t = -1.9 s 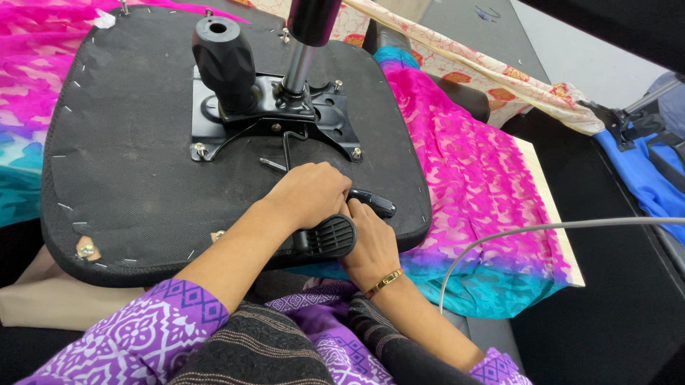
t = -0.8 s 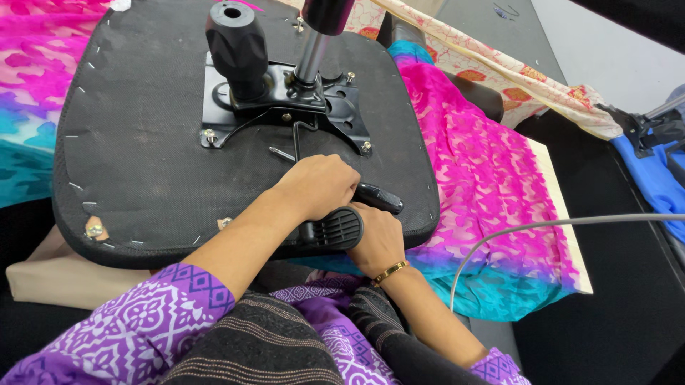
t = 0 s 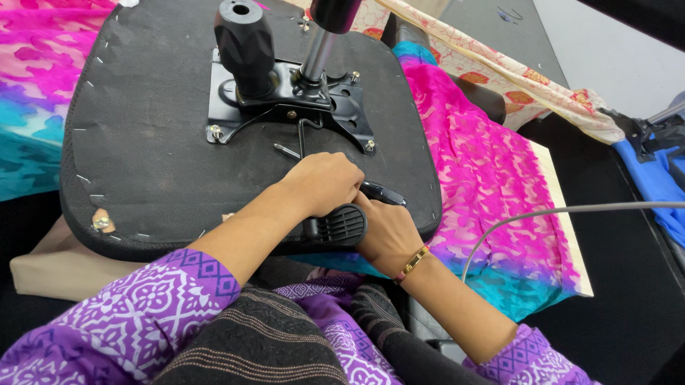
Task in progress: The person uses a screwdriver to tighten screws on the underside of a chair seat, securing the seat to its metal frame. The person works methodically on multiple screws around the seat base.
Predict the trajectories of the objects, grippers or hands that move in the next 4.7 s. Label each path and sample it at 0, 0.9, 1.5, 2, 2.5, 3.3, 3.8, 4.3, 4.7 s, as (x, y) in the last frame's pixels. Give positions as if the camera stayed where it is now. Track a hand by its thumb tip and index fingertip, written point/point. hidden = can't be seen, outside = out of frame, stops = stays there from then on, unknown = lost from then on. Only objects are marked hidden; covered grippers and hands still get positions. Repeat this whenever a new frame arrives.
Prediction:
black-handled screwdriver: (368, 188) (368, 188) (368, 188) (370, 185) (371, 178) (408, 170) (395, 168) (379, 168) (371, 168)
left hand: (354, 186)/(348, 193) (353, 187)/(348, 193) (348, 191)/(350, 195) (348, 206)/(351, 207) (345, 207)/(348, 207) (331, 196)/(333, 201) stops
right hand: (352, 225)/(352, 201) (352, 220)/(343, 202) (347, 218)/(347, 204) (372, 204)/(384, 175) (383, 193)/(394, 173) (443, 122)/(462, 107) (423, 122)/(441, 102) (385, 131)/(399, 110) (395, 112)/(384, 115)

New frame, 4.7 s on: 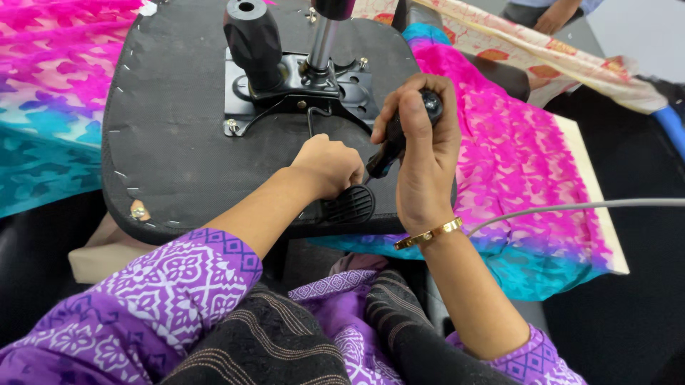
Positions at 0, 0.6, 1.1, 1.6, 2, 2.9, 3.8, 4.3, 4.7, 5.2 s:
black-handled screwdriver: (387, 152) (384, 158) (388, 157) (397, 166) (386, 158) (381, 164) (396, 163) (388, 156) (385, 157) (381, 164)
left hand: (343, 185)/(349, 189) (346, 193)/(334, 188) (334, 183)/(328, 180) (343, 189)/(331, 184) (334, 182)/(331, 177) (335, 186)/(330, 184) (339, 196)/(347, 197) (334, 192)/(342, 195) (336, 197)/(343, 197) (335, 196)/(346, 198)
right hand: (412, 95)/(401, 100) (399, 109)/(400, 94) (411, 95)/(393, 105) (433, 80)/(405, 122) (431, 74)/(396, 108) (395, 100)/(380, 101) (419, 100)/(406, 101) (429, 101)/(398, 94) (397, 100)/(409, 90) (387, 99)/(415, 107)

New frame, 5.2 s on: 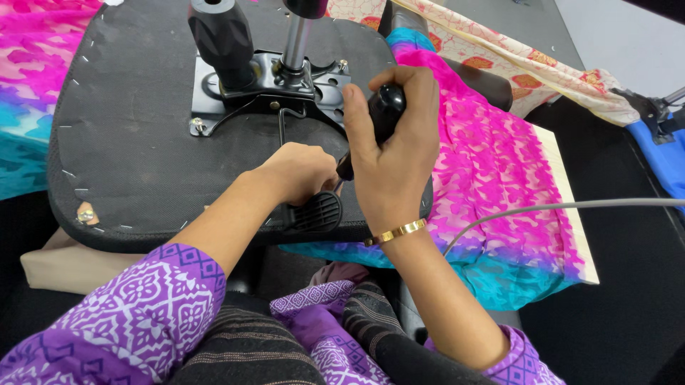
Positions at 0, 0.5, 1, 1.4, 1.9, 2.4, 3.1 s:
black-handled screwdriver: (351, 158) (358, 153) (347, 144) (347, 141) (353, 148) (353, 152) (363, 141)
left hand: (315, 194)/(327, 195) (314, 193)/(325, 195) (319, 195)/(324, 199) (324, 196)/(325, 195) (359, 183)/(358, 157) (367, 180)/(339, 160) (367, 171)/(344, 151)
right hand: (353, 90)/(383, 97) (358, 105)/(386, 89) (351, 114)/(369, 66) (367, 105)/(366, 66) (388, 106)/(363, 104) (392, 101)/(369, 90) (395, 110)/(378, 88)

